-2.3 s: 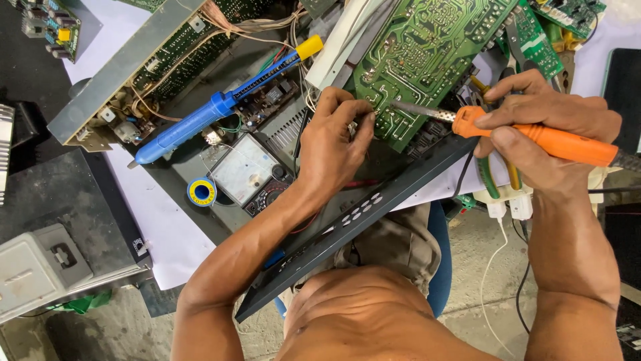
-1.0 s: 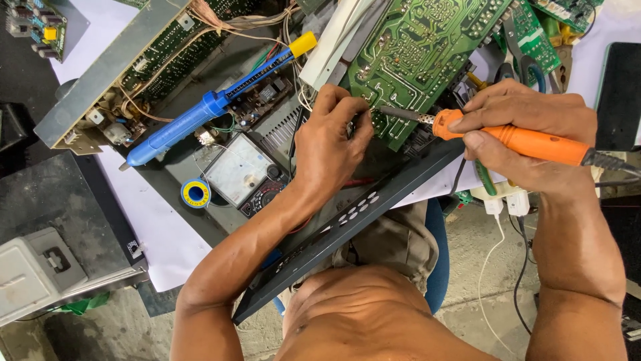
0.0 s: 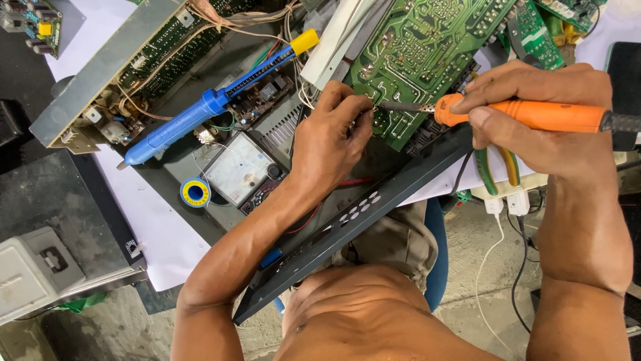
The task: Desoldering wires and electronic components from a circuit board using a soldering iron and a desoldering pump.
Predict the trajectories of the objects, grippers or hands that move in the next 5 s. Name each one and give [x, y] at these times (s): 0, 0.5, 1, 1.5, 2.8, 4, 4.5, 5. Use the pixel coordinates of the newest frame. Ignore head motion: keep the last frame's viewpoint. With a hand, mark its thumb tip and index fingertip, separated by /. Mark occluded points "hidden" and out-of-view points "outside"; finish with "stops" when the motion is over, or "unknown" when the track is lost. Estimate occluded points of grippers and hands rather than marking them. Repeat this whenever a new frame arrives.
orange soldering iron: [501, 112] [504, 115] [500, 114] [510, 119] [482, 154] hidden hidden hidden
right hand: [477, 118]/[465, 101] [480, 120]/[470, 102] [476, 120]/[466, 103] [491, 127]/[484, 104] [451, 154]/[451, 139] unknown

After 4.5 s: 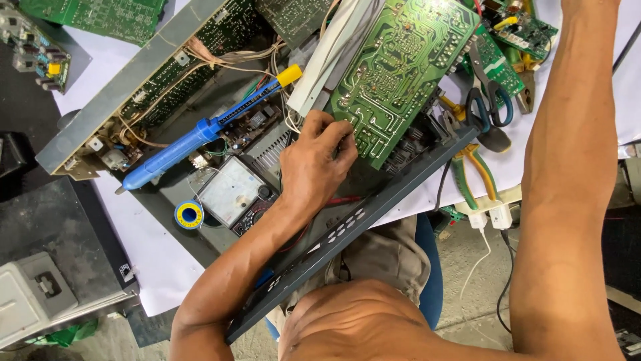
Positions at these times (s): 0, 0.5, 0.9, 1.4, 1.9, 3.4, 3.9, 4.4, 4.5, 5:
amplifier circuit board with heatsink: [391, 74] [391, 74] [385, 75] [389, 77] [371, 95] [381, 81] [232, 100] [241, 130] stops
blue desoldering pump with yellow cap: [207, 130] [207, 130] [207, 130] [207, 130] [214, 137] [93, 157] stops
left hand: [349, 138]/[351, 135] [350, 139]/[351, 130] [341, 135]/[338, 126] [310, 125]/[307, 108] [252, 132]/[227, 105] [271, 174]/[268, 136] [281, 164]/[237, 122] [244, 182]/[225, 181] [244, 183]/[227, 181] [242, 187]/[227, 182]

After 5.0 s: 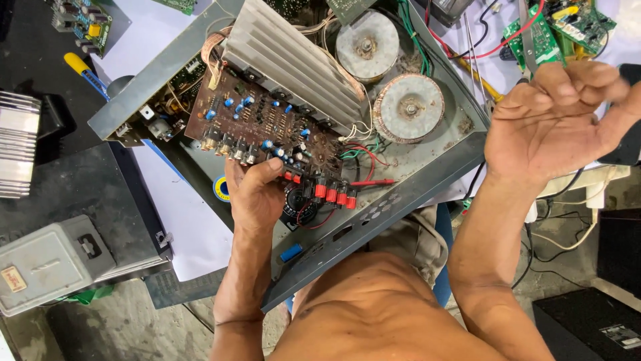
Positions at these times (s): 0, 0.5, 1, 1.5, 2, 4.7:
left hand: [276, 163]/[261, 157] [277, 166]/[253, 174] [278, 157]/[236, 169] [283, 164]/[255, 166] [287, 168]/[267, 181] [278, 158]/[256, 157]
right hand: outside/[613, 89] outside/[602, 62] [628, 102]/[571, 89] [592, 108]/[547, 102] [586, 103]/[543, 104] [585, 188]/[582, 200]

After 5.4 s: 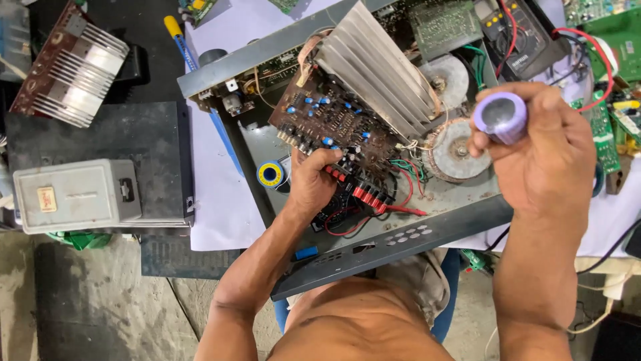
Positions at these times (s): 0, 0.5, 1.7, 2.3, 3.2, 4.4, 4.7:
large purple capacitor: [501, 117] [498, 94] [397, 149] [401, 147] [395, 151] [504, 98] [501, 99]
left hand: [338, 154]/[315, 150] [326, 156]/[315, 168] [338, 156]/[312, 161] [337, 155]/[318, 158] [336, 157]/[316, 161] [334, 157]/[311, 148] [334, 157]/[316, 148]
right hand: [545, 100]/[494, 101] [536, 77]/[482, 62] [407, 156]/[402, 127] [412, 157]/[406, 129] [405, 164]/[402, 137] [545, 85]/[489, 81] [541, 86]/[490, 84]

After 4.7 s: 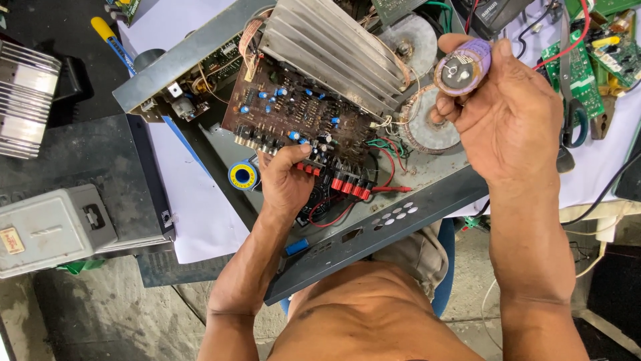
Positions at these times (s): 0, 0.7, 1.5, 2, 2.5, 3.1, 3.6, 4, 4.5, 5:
large purple capacitor: [464, 67] [459, 71] [454, 76] [464, 70] [466, 69] [474, 44] [522, 31] [493, 31] [480, 40] [474, 45]
left hand: [303, 150]/[284, 141] [302, 152]/[288, 141] [303, 151]/[293, 160] [304, 151]/[293, 145] [303, 151]/[293, 140] [301, 151]/[295, 146] [301, 152]/[284, 144] [301, 151]/[291, 140] [298, 151]/[291, 153] [300, 152]/[294, 147]
right hand: [504, 48]/[451, 50] [500, 50]/[449, 49] [493, 54]/[446, 49] [507, 51]/[455, 44] [512, 47]/[459, 41] [507, 51]/[487, 35] [548, 36]/[473, 40] [530, 41]/[485, 30] [488, 72]/[497, 38] [471, 80]/[506, 36]

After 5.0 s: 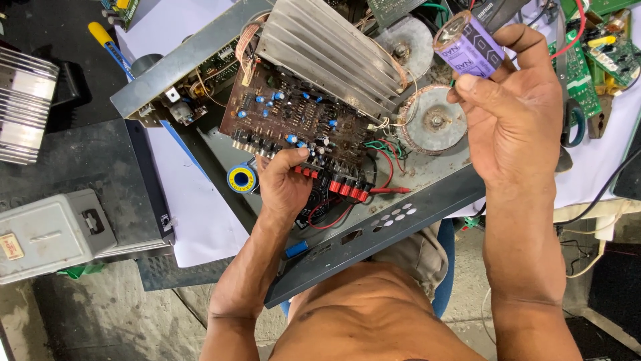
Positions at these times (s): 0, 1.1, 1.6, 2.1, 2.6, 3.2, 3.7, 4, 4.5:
large purple capacitor: [468, 47] [463, 56] [437, 71] [409, 90] [368, 127] [360, 143] [380, 116] [421, 83] [452, 80]
left hand: [298, 154]/[291, 149] [298, 153]/[288, 165] [295, 153]/[288, 165] [299, 154]/[287, 151] [301, 155]/[289, 159] [300, 156]/[293, 167] [300, 156]/[292, 165] [300, 155]/[294, 165] [302, 154]/[285, 165]
right hand: [465, 82]/[499, 38] [456, 89]/[494, 42] [438, 96]/[461, 54] [414, 113]/[425, 73] [377, 143]/[373, 113] [368, 157]/[360, 128] [387, 135]/[398, 102] [416, 112]/[445, 56] [432, 106]/[458, 64]

